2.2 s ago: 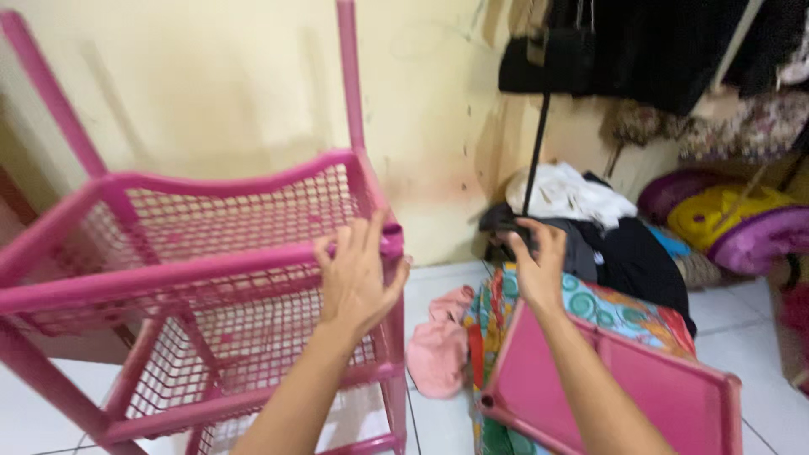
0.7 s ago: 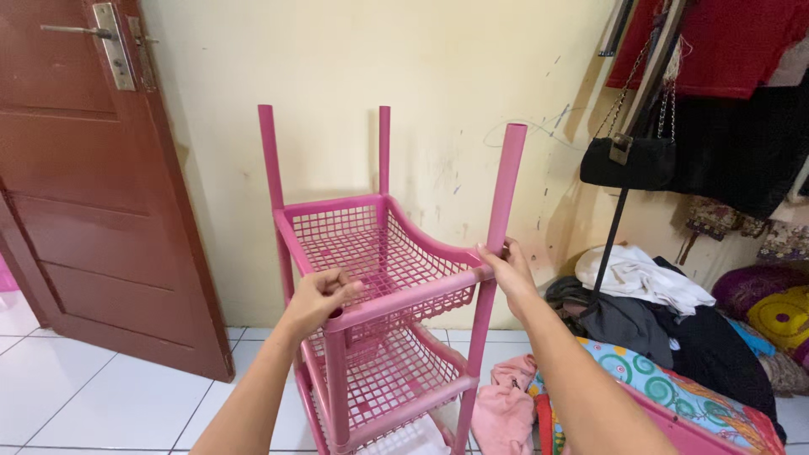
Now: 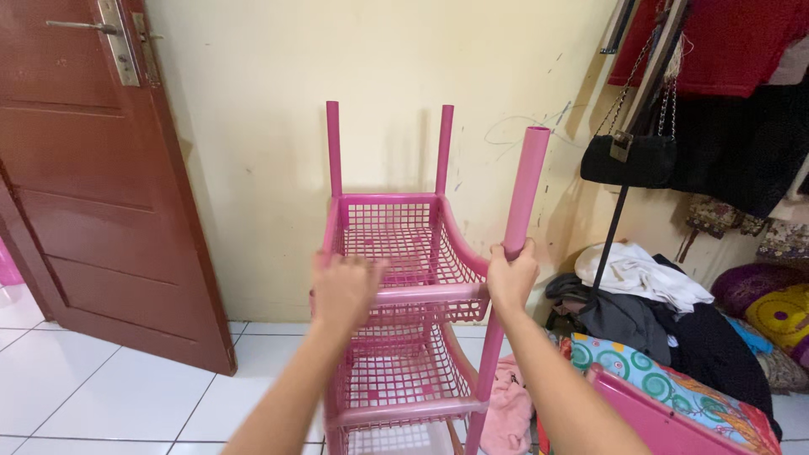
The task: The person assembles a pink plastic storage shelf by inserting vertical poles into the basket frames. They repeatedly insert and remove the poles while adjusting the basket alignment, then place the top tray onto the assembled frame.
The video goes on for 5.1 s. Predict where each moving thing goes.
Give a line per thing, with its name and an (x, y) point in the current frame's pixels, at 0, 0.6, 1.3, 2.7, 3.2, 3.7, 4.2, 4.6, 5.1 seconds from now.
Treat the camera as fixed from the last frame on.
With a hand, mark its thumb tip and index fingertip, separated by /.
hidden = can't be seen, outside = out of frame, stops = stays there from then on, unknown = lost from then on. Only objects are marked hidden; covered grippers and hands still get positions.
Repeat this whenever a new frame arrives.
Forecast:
pink plastic basket shelf: (402, 322) (404, 323) (395, 324) (393, 325) (394, 326) (389, 325) (393, 325) (390, 327) (379, 312)
pink plastic pole: (523, 202) (521, 206) (501, 210) (494, 208) (496, 208) (498, 208) (530, 181) (557, 162) (604, 249)
left hand: (383, 266)/(363, 277) (424, 286)/(401, 294) (404, 285)/(381, 286) (403, 288)/(376, 288) (404, 287)/(376, 286) (453, 284)/(448, 294) (452, 286)/(445, 297) (449, 285)/(443, 294) (561, 304)/(562, 289)
right hand: (496, 244)/(508, 246) (486, 237)/(499, 265) (466, 252)/(484, 259) (469, 228)/(473, 251) (468, 239)/(475, 251) (465, 233)/(475, 259) (516, 199)/(516, 230) (542, 175)/(541, 221) (596, 272)/(582, 266)

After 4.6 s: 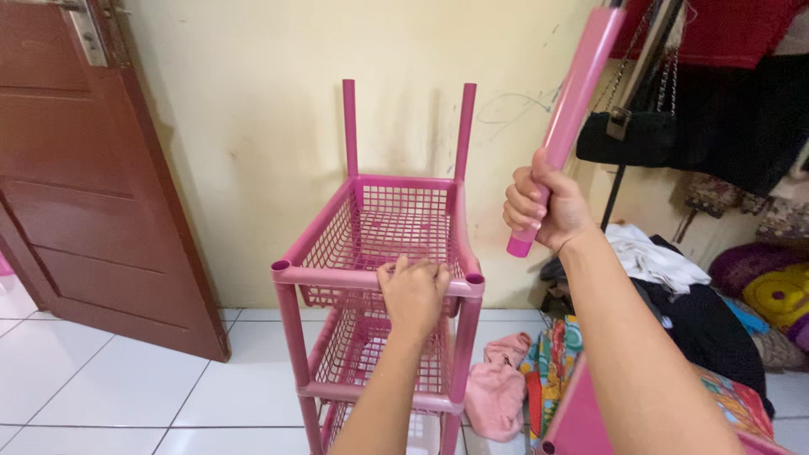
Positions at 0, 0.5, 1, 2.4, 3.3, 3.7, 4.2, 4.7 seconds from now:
pink plastic basket shelf: (386, 310) (374, 295) (374, 295) (374, 295) (385, 310) (394, 312) (394, 315) (372, 320)
pink plastic pole: (564, 130) (616, 227) (671, 357) outside hidden hidden hidden hidden
pink plastic pole: (464, 133) (464, 133) (464, 133) (464, 133) (464, 133) (464, 133) (561, 183) (548, 197)
left hand: (445, 267)/(438, 276) (562, 286)/(563, 270) (603, 387)/(602, 357) (533, 278)/(536, 234) (418, 307)/(417, 285) (333, 276)/(315, 272) (329, 271)/(347, 254) (487, 300)/(477, 280)
right hand: (543, 148)/(542, 198) (598, 250)/(583, 245) (644, 396)/(662, 383) (574, 305)/(585, 284) (486, 263)/(515, 243) (515, 248)/(570, 231) (534, 233)/(547, 242) (522, 231)/(530, 248)

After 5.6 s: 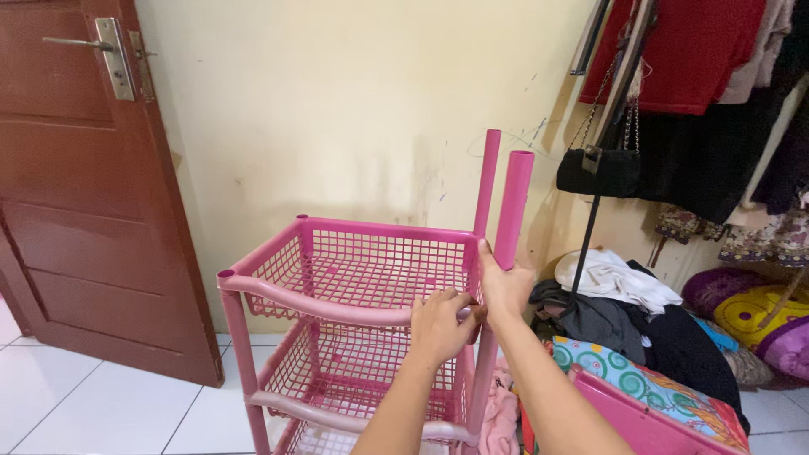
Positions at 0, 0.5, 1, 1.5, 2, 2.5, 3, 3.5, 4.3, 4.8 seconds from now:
pink plastic basket shelf: (360, 335) (363, 333) (355, 334) (359, 333) (353, 330) (352, 332) (348, 327) (350, 317) (356, 317) (357, 324)
pink plastic pole: (511, 225) (511, 225) (509, 217) (513, 224) (509, 215) (508, 217) (507, 215) (502, 211) (499, 201) (544, 202)
right hand: (483, 241)/(488, 262) (490, 256)/(503, 280) (475, 239)/(497, 247) (484, 247)/(495, 260) (472, 238)/(492, 247) (478, 239)/(492, 258) (482, 251)/(494, 257) (476, 237)/(481, 263) (503, 229)/(500, 254) (541, 216)/(523, 231)

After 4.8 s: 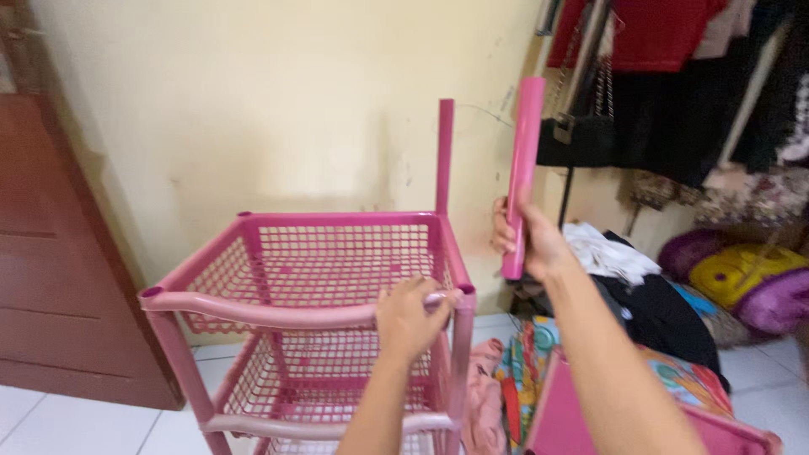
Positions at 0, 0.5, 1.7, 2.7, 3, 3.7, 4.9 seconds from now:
pink plastic basket shelf: (322, 331) (294, 328) (298, 323) (364, 335) (381, 336) (369, 338) (355, 342)
pink plastic pole: (522, 178) (631, 350) outside stops
pink plastic pole: (444, 157) (444, 157) (444, 157) (495, 180) (513, 191) (485, 211) (454, 226)
left hand: (458, 297)/(437, 296) (449, 292)/(427, 290) (467, 300)/(451, 269) (343, 385)/(346, 350) (299, 395)/(334, 322) (391, 346)/(352, 337) (418, 350)/(396, 300)
right hand: (519, 193)/(501, 211) (626, 370)/(631, 352) (568, 364)/(587, 346) (467, 225)/(511, 213) (490, 216)/(491, 228) (448, 244)/(462, 262) (422, 250)/(437, 273)

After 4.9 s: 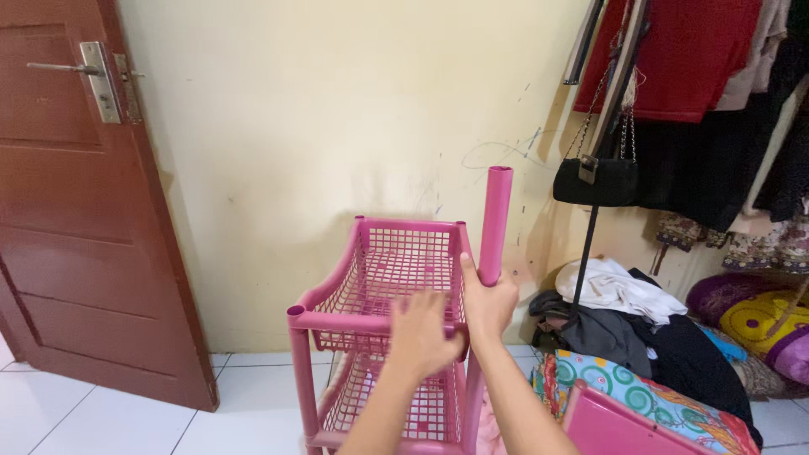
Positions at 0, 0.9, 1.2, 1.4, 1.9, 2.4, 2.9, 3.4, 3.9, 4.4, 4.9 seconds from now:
pink plastic basket shelf: (392, 344) (393, 351) (390, 349) (389, 345) (372, 334) (372, 334) (372, 334) (372, 334) (372, 334) (405, 355) (412, 352)
pink plastic pole: (493, 240) (490, 251) (495, 241) (484, 231) (551, 214) (623, 414) outside outside outside hidden hidden
left hand: (461, 333)/(444, 295) (497, 344)/(476, 330) (495, 334)/(469, 327) (489, 319)/(467, 326) (559, 305)/(553, 280) (592, 452)/(598, 424) outside (580, 344)/(565, 297) (367, 298)/(333, 277) (313, 319)/(316, 315) (313, 314)/(324, 312)
right hand: (466, 258)/(476, 277) (476, 275)/(488, 298) (487, 265)/(481, 285) (471, 240)/(458, 255) (552, 242)/(548, 232) (610, 439)/(625, 426) outside (599, 359)/(615, 338) (466, 315)/(457, 322) (486, 330)/(485, 328) (506, 318)/(497, 313)

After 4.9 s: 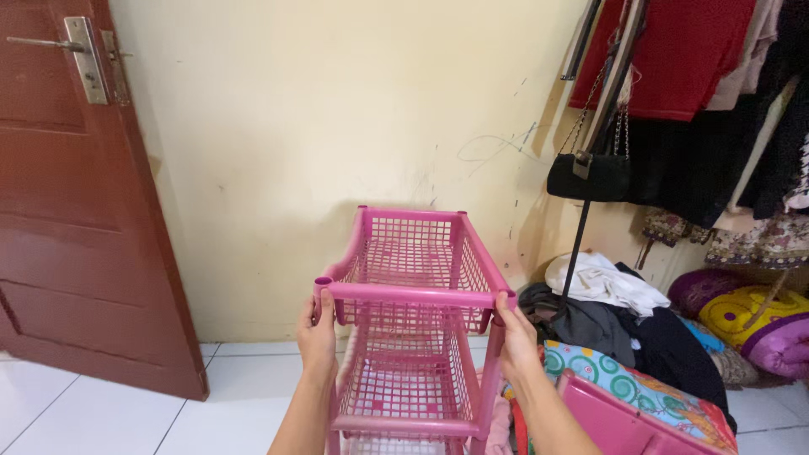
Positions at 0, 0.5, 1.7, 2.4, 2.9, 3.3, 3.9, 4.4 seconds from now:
pink plastic basket shelf: (411, 331) (408, 329) (387, 328) (404, 331) (415, 339) (417, 342) (412, 344) (403, 340)
left hand: (322, 292)/(331, 292) (325, 289)/(334, 303) (416, 283)/(355, 331) (355, 292)/(353, 301) (324, 288)/(326, 296) (315, 281)/(326, 295) (331, 324)/(310, 292) (299, 285)/(279, 261)
right hand: (504, 298)/(495, 293) (503, 275)/(502, 283) (475, 292)/(472, 291) (505, 315)/(521, 273) (528, 308)/(539, 272) (524, 303)/(530, 276) (511, 304)/(556, 280) (540, 313)/(538, 299)

